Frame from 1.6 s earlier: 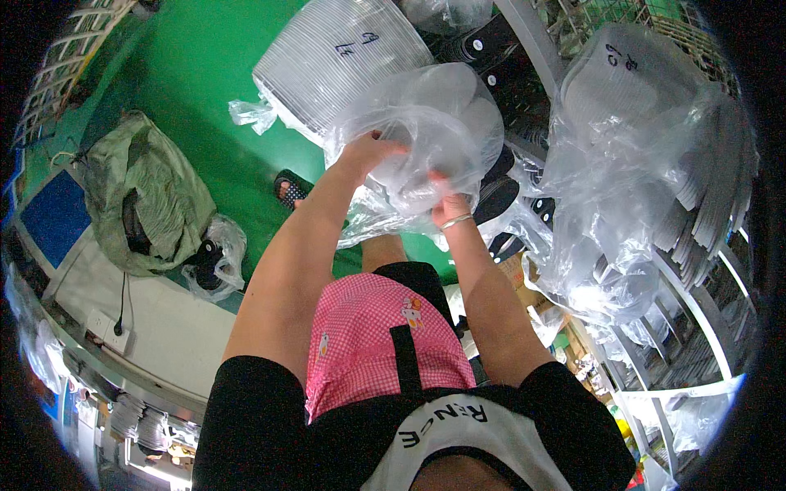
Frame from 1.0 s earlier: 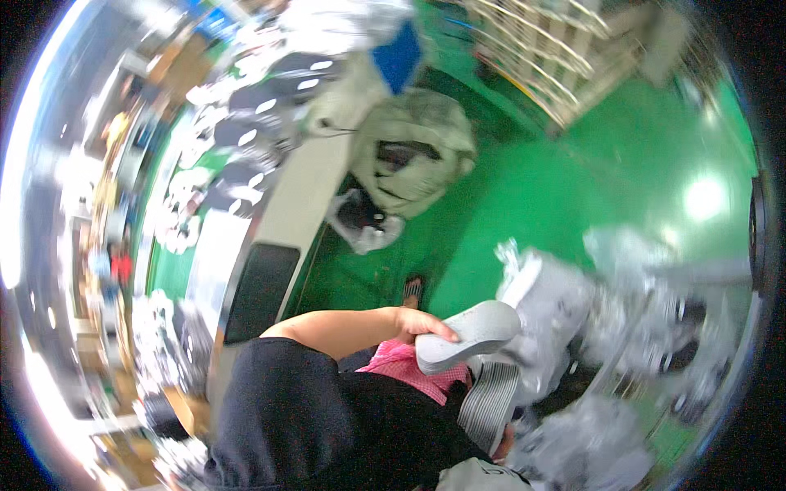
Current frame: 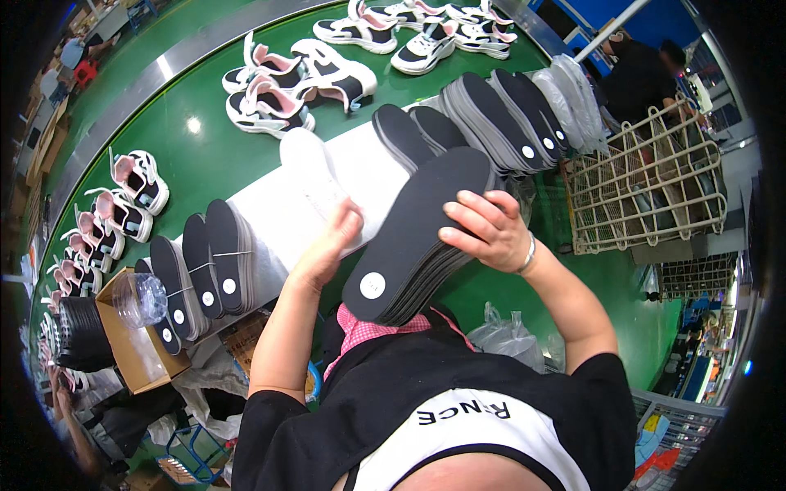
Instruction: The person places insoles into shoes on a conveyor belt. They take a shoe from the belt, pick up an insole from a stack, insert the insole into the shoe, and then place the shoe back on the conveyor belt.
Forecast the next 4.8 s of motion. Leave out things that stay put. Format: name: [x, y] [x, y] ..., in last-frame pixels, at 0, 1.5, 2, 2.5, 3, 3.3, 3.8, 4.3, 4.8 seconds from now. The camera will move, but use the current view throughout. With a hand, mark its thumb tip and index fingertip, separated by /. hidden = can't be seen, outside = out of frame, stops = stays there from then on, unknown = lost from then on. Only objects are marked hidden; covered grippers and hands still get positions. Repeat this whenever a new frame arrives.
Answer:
stack of black and grey insoles: [317, 184] [326, 184] [345, 146] [387, 97] [420, 143] [420, 144] [445, 129] stops
stack of black and grey insoles: [418, 236] [421, 152] [421, 152] [421, 152] [452, 136] [453, 139] [478, 121] stops
left hand: [359, 218]/[356, 202] [341, 181]/[332, 179] [335, 153]/[351, 149] [410, 131]/[420, 83] [446, 158]/[441, 139] [449, 157]/[443, 138] [408, 150]/[407, 122] [382, 174]/[382, 159] [377, 188]/[355, 173]
right hand: [465, 236]/[444, 230] [371, 182]/[371, 172] [368, 140]/[346, 149] [453, 145]/[417, 152] [475, 154]/[471, 159] [474, 158]/[479, 162] [488, 240]/[490, 241] [463, 371]/[461, 368] [499, 357]/[495, 360]

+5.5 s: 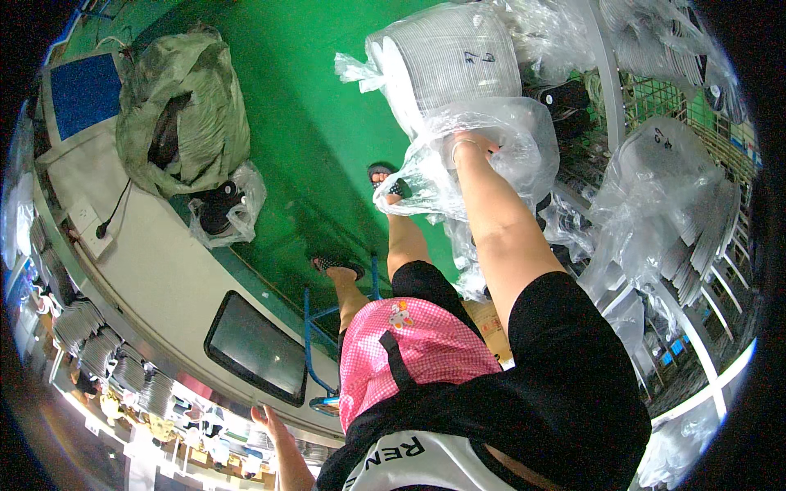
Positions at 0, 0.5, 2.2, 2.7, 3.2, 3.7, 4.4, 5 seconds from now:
black, white and pink sneaker: [216, 434] [216, 434] [216, 434] [216, 434] [220, 430] [215, 418] [170, 393] [150, 376]
black, white and pink sneaker: [194, 433] [194, 433] [194, 433] [194, 433] [194, 427] [190, 417] [146, 392] [127, 378]
black, white and pink sneaker: hidden hidden [177, 392] [162, 397] [165, 391] [165, 391] [131, 366] [109, 338]
black, white and pink sneaker: [134, 391] [134, 391] [134, 391] [134, 391] [134, 391] [134, 391] [108, 370] [89, 339]
black, white and pink sneaker: [113, 374] [113, 374] [113, 374] [119, 332] [101, 369] [105, 323] [77, 334] [77, 334]
black, white and pink sneaker: [99, 363] [99, 363] [99, 363] [100, 362] [91, 391] [74, 332] [61, 323] [61, 323]
left hand: [265, 404]/[252, 405] [281, 402]/[270, 401] [185, 401]/[195, 393] [152, 403]/[156, 403] [201, 419]/[199, 429] [200, 413]/[198, 417] [150, 382]/[149, 384] [130, 364]/[130, 363]
right hand: [455, 133]/[489, 152] [450, 134]/[495, 156] [105, 408]/[101, 401] [90, 329]/[89, 330] [81, 368]/[72, 356] [87, 310]/[81, 300] [121, 357]/[112, 352] [96, 322]/[89, 309]

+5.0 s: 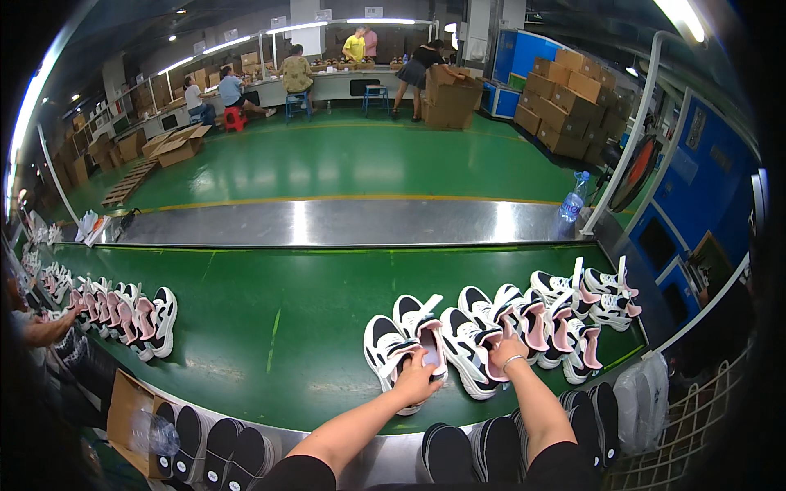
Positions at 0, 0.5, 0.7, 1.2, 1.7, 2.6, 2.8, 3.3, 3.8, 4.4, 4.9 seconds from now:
black, white and pink sneaker: [393, 358] [361, 380] [361, 380] [361, 380] [387, 366] [382, 381] [381, 382] [384, 382] stops
black insole: hidden hidden hidden hidden [462, 443] [405, 399] [399, 386] [400, 383] [396, 388] [398, 397] [396, 395]
right hand: [491, 352]/[501, 343] [482, 443]/[490, 430] [468, 479]/[479, 467] [453, 474]/[476, 458] [462, 468]/[473, 462] [416, 427]/[426, 413] [406, 410]/[408, 408] [400, 410]/[399, 404] [407, 426]/[411, 420] [402, 368]/[396, 351] [391, 367]/[392, 366]

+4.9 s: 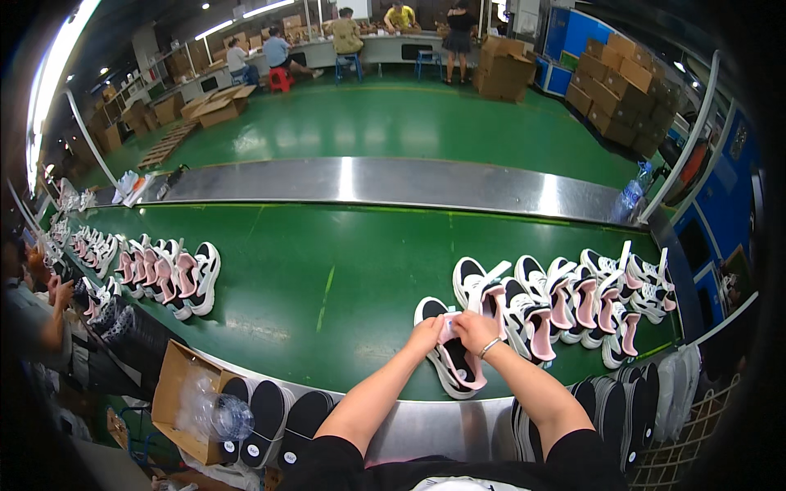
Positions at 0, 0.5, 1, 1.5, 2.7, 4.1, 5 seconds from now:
black, white and pink sneaker: [448, 347] [395, 322] stops
black, white and pink sneaker: [479, 295] [479, 295] [479, 295] [479, 295] [461, 337] [471, 340] [479, 342]
clear plastic bottle: [225, 417] [225, 417] [317, 408] [484, 441] [499, 428] stops
black insole: [456, 358] [391, 327] stops
black insole: hidden hidden hidden hidden [502, 358] [491, 341] [500, 347]
left hand: [443, 312]/[445, 323] [354, 366]/[344, 352] [327, 437]/[327, 435] [455, 462]/[468, 457] [470, 322]/[457, 320] [472, 325]/[460, 322] [471, 321]/[462, 317]
right hand: [455, 329]/[456, 328] [508, 365]/[510, 365] [478, 415]/[478, 410] [523, 444]/[524, 437] [489, 354]/[491, 350] [489, 361]/[488, 358] [499, 374]/[496, 369]

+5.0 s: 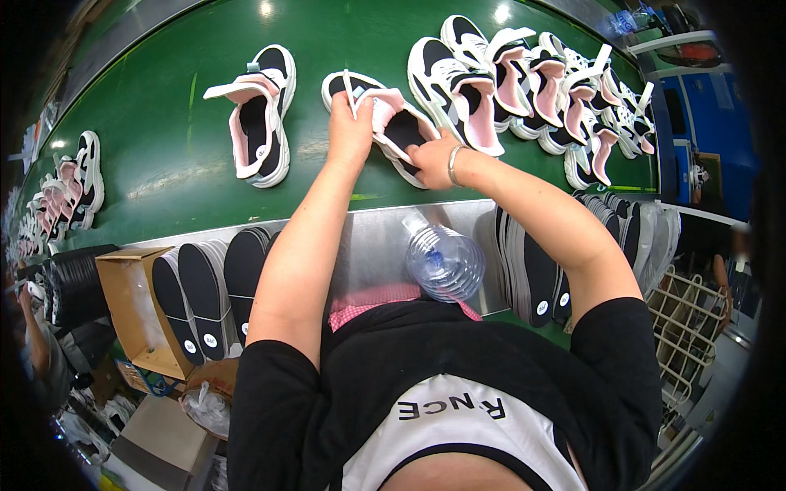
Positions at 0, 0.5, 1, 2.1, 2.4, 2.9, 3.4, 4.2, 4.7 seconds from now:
black, white and pink sneaker: [381, 125] [331, 106] [295, 90] [306, 89] stops
black, white and pink sneaker: [456, 98] [456, 98] [456, 98] [456, 98] [454, 106] [445, 124] stops
clear plastic bottle: [443, 260] [448, 259] [506, 252] stops
black insole: [403, 131] [348, 110] [290, 92] [300, 91] stops
black insole: hidden hidden hidden [550, 242] [560, 224] [459, 130] [468, 139] [456, 128] [459, 137]
left hand: [369, 97]/[358, 93] [357, 103]/[343, 77] [305, 130]/[305, 122] [377, 99]/[368, 82] [468, 77]/[458, 72] [452, 87]/[441, 89] [451, 130]/[441, 96] [447, 136]/[437, 105] [445, 135]/[439, 108]
right hand: [423, 173]/[419, 165] [421, 219]/[419, 198] [489, 260]/[478, 252] [535, 276]/[561, 256] [559, 262]/[570, 252] [465, 151]/[464, 146] [480, 171]/[482, 166] [449, 166]/[444, 154] [479, 188]/[469, 179]

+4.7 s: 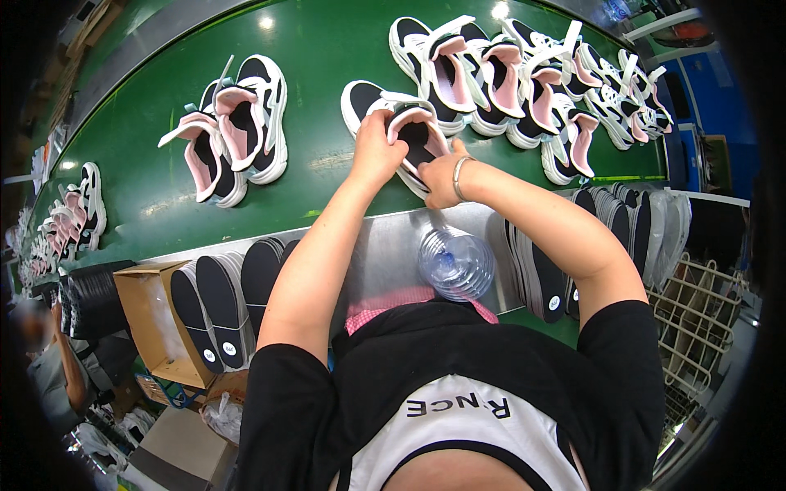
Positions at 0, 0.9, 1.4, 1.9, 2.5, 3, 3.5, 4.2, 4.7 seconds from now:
black, white and pink sneaker: [397, 135] [390, 135] [335, 119] stops
black, white and pink sneaker: [432, 71] [432, 71] [440, 74] [433, 116] [430, 139] [423, 143] [421, 143] [422, 140] [432, 142]
black insole: [415, 142] [394, 140] [329, 133] stops
black insole: hidden hidden hidden [591, 239] [462, 152] [467, 158] [437, 147] [444, 151] [461, 163]
left hand: [397, 142]/[390, 115] [347, 92]/[349, 94] [442, 112]/[447, 89] [452, 112]/[431, 82] [439, 112]/[426, 113] [421, 114]/[412, 115] [418, 118]/[405, 121] [418, 114]/[407, 115] [438, 118]/[445, 119]
right hand: [440, 193]/[433, 184] [449, 177]/[444, 182] [500, 268]/[501, 256] [583, 258]/[600, 252] [476, 173]/[480, 174] [500, 194]/[500, 181] [446, 173]/[446, 171] [469, 192]/[463, 188] [447, 131]/[440, 145]

